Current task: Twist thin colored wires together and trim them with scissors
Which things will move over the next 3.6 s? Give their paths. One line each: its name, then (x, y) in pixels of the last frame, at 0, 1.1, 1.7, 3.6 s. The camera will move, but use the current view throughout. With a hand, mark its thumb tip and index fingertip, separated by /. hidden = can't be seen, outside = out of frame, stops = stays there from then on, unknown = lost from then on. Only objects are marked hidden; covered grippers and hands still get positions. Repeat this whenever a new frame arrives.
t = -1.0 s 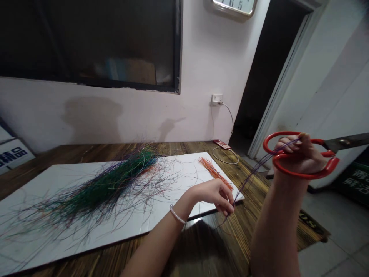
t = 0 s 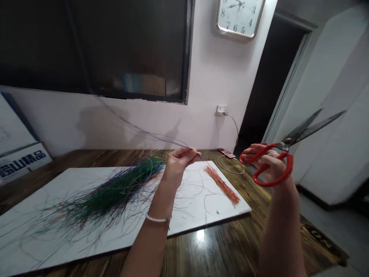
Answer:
red-handled scissors: (285, 146) (198, 184) (197, 180) (186, 176)
bunch of thin purple wires: (164, 138) (123, 152) (153, 158) (156, 158)
left hand: (197, 151)/(194, 152) (140, 140)/(142, 151) (174, 145)/(177, 153) (171, 148)/(173, 155)
right hand: (259, 158)/(254, 148) (198, 203)/(186, 192) (194, 193)/(185, 189) (182, 185)/(185, 189)

